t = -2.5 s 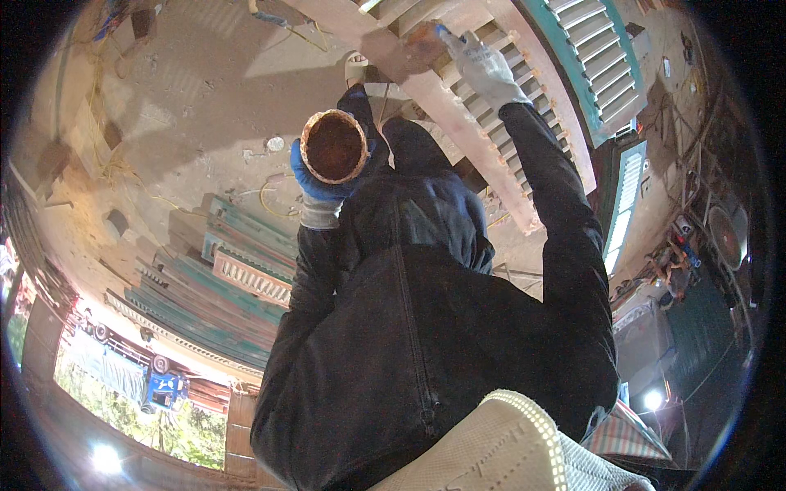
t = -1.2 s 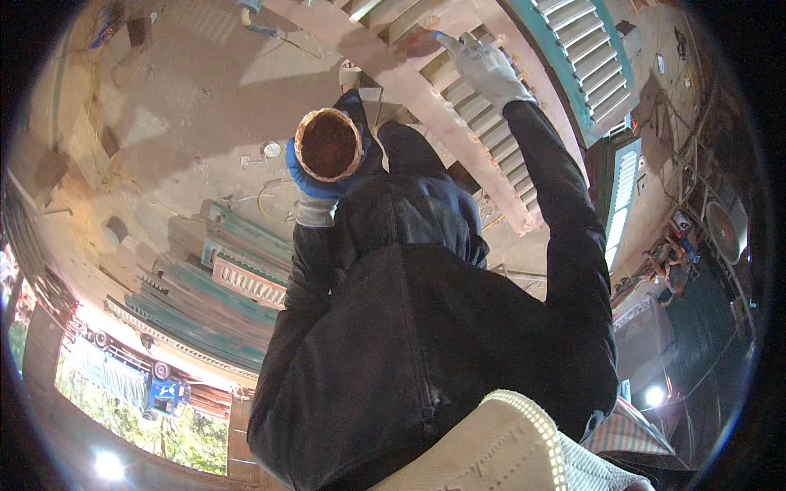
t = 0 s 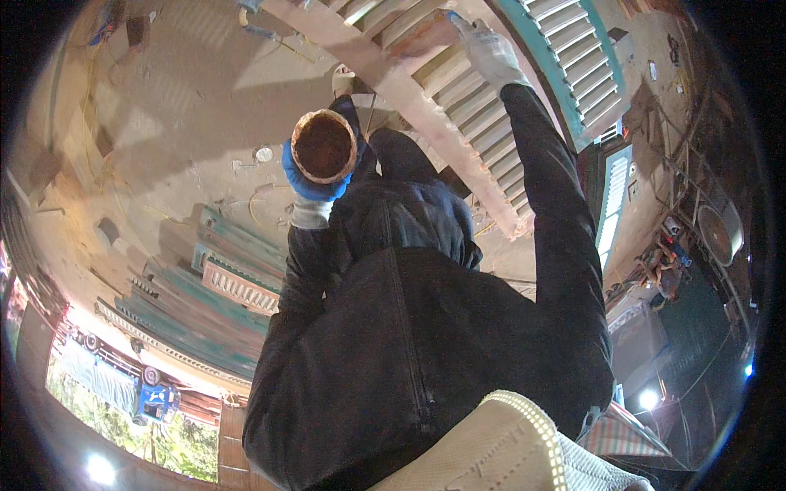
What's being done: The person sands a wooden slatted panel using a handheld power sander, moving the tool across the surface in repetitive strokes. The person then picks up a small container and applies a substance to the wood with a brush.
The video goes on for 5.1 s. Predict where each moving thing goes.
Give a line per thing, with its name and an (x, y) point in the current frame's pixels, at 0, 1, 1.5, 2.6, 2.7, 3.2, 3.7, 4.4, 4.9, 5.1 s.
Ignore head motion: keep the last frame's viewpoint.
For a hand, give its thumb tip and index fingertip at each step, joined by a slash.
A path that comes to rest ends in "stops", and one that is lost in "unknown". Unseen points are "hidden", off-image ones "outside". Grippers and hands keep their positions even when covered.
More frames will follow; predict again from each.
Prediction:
small round tub of brown filler: (323, 146) (319, 151) (319, 150) (296, 173) (281, 177) (269, 162) (251, 55) (162, 90) (114, 66) (107, 45)
small putty applicator: (445, 14) (446, 19) (448, 9) (460, 98) (453, 123) (443, 132) (397, 86) (189, 55) (106, 82) (104, 71)
left hand: (287, 147)/(319, 121) (275, 153)/(312, 125) (277, 151)/(308, 123) (269, 171)/(298, 144) (260, 176)/(285, 149) (245, 156)/(275, 129) (223, 30)/(271, 19) (130, 84)/(166, 59) (91, 66)/(115, 46) (86, 46)/(109, 26)
right hand: (466, 40)/(451, 17) (467, 35)/(454, 18) (466, 36)/(451, 17) (467, 113)/(459, 90) (467, 134)/(455, 117) (448, 148)/(438, 134) (401, 103)/(393, 93) (211, 61)/(204, 39) (116, 93)/(108, 79) (111, 79)/(109, 64)

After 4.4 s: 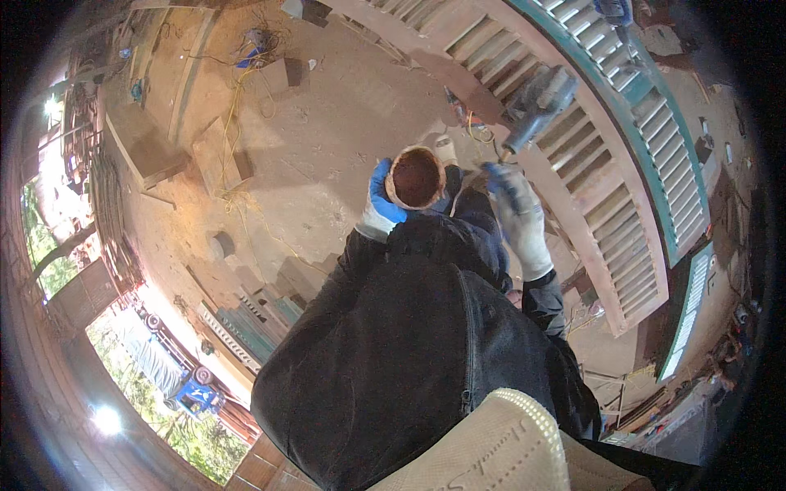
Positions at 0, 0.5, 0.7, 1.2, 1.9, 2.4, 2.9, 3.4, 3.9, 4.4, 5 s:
small round tub of brown filler: (415, 178) (337, 120) (319, 90) (296, 56) outside outside (366, 12) (339, 22) (333, 26) (334, 23) (337, 20)
small putty applicator: (476, 176) (346, 139) (345, 127) (428, 74) hidden hidden outside (442, 57) (436, 54) (436, 56) (442, 63)
left hand: (380, 156)/(418, 149) (304, 105)/(333, 97) (288, 77)/(317, 70) (283, 36)/(315, 26) outside outside outside outside/(353, 7) outside/(343, 11) outside/(347, 10) outside/(350, 9)
right hand: (497, 192)/(493, 170) (362, 157)/(357, 140) (360, 142)/(358, 125) (421, 89)/(427, 81) outside outside (381, 5)/(386, 13) (438, 69)/(446, 63) (432, 69)/(440, 58) (428, 68)/(436, 61) (433, 76)/(444, 68)

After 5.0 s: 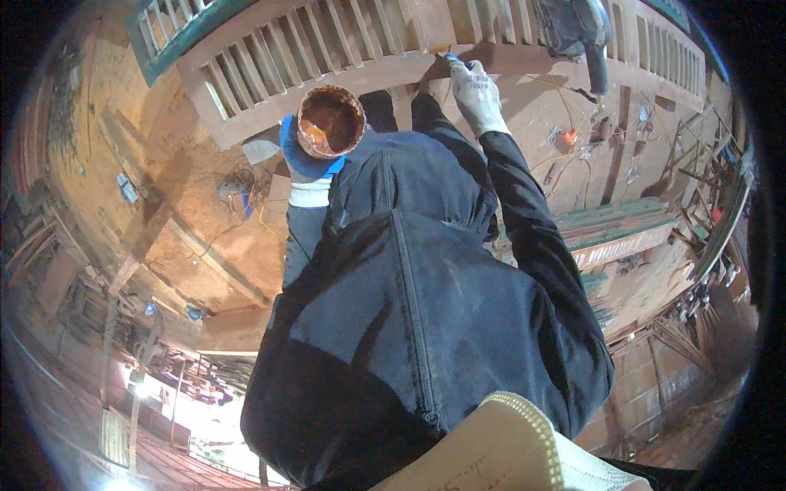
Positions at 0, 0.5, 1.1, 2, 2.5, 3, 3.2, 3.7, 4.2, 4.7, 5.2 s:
small round tub of brown filler: (330, 122) (327, 122) (323, 123) (318, 130) (318, 129) (318, 128) (317, 130) (317, 131) (311, 140) stops
small putty applicator: (446, 54) (451, 49) (453, 62) (434, 49) (433, 47) (431, 43) (432, 55) (439, 66) (437, 48) (426, 16) (426, 25)
left hand: (282, 121)/(319, 99) (275, 123)/(319, 93) (275, 125)/(317, 98) (275, 132)/(309, 103) (273, 134)/(308, 105) (277, 131)/(311, 103) (276, 132)/(311, 104) (276, 135)/(309, 106) (273, 142)/(308, 110) (280, 136)/(305, 110) (276, 136)/(304, 106)
right hand: (456, 73)/(451, 56) (462, 72)/(454, 54) (466, 75)/(462, 61) (447, 69)/(437, 51) (448, 69)/(437, 50) (446, 67)/(434, 44) (448, 76)/(435, 55) (454, 82)/(444, 64) (452, 60)/(442, 49) (440, 39)/(428, 19) (446, 44)/(432, 20)

